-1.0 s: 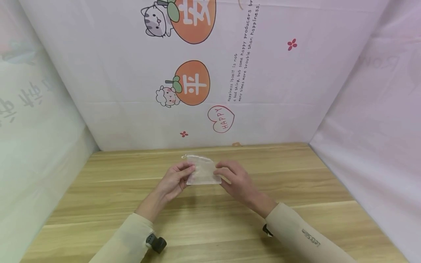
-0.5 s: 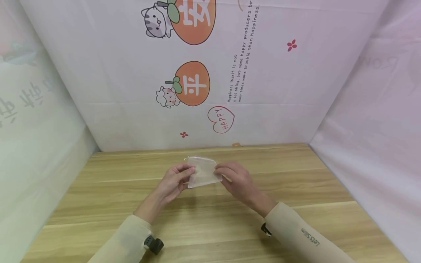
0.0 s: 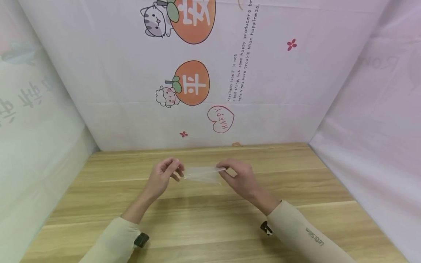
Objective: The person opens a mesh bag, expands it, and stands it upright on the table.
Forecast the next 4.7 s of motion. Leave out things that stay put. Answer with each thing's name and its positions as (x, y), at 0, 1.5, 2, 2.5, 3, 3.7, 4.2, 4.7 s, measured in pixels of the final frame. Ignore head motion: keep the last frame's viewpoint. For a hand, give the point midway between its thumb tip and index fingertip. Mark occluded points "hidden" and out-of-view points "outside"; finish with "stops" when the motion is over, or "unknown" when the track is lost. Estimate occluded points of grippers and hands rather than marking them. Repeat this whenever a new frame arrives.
left hand: (186, 165) (201, 166) (203, 167) (201, 162) (202, 162) stops
right hand: (222, 170) (221, 161) (220, 160) (218, 160) (217, 162) (217, 163) stops

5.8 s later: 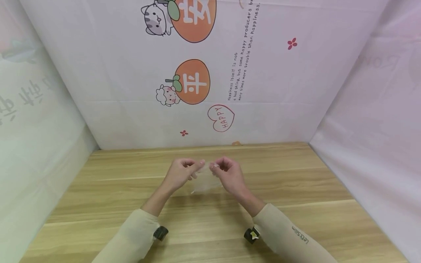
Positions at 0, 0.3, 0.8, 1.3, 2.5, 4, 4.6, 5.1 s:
right hand: (215, 166) (215, 167) (213, 167) (214, 168) (218, 172) (214, 179) (215, 174) (210, 165)

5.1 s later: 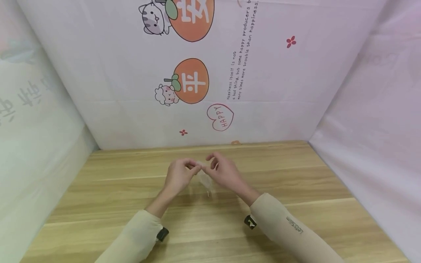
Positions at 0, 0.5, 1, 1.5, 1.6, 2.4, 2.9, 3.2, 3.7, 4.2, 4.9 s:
translucent white mesh drawstring bag: (207, 180) (205, 182) (205, 185) (204, 186) (204, 186) (202, 178) (203, 173) (203, 167) (202, 165) (200, 159) (196, 158)

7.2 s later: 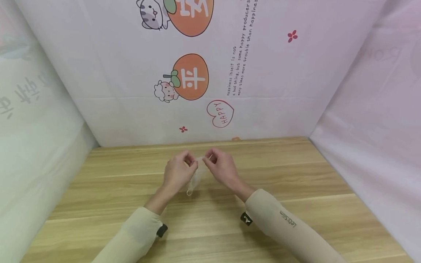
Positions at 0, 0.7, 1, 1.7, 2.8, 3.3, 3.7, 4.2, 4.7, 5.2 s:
translucent white mesh drawstring bag: (196, 174) (196, 168) (198, 165) (198, 164) (197, 148) (198, 149) (200, 152) (203, 156) (206, 163) (205, 166)
left hand: (199, 163) (198, 160) (199, 165) (197, 165) (193, 153) (196, 155) (200, 165) (193, 148) (199, 154) (201, 157)
right hand: (208, 159) (205, 160) (208, 158) (205, 158) (213, 151) (214, 148) (216, 148) (220, 149) (219, 152) (219, 157)

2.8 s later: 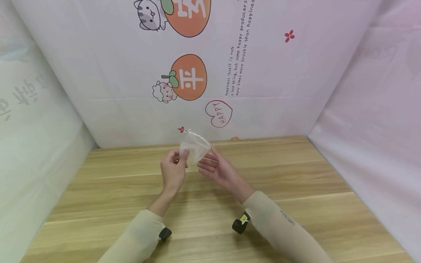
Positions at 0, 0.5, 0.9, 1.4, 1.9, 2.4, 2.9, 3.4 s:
translucent white mesh drawstring bag: (195, 148) (197, 149) (198, 152) (202, 156) (204, 163) (204, 166) (204, 172) (204, 175)
left hand: (192, 153) (195, 155) (199, 165) (191, 148) (198, 154) (200, 157) (200, 165) (200, 168)
right hand: (211, 151) (212, 148) (215, 148) (218, 149) (218, 152) (218, 157) (217, 166) (218, 169)

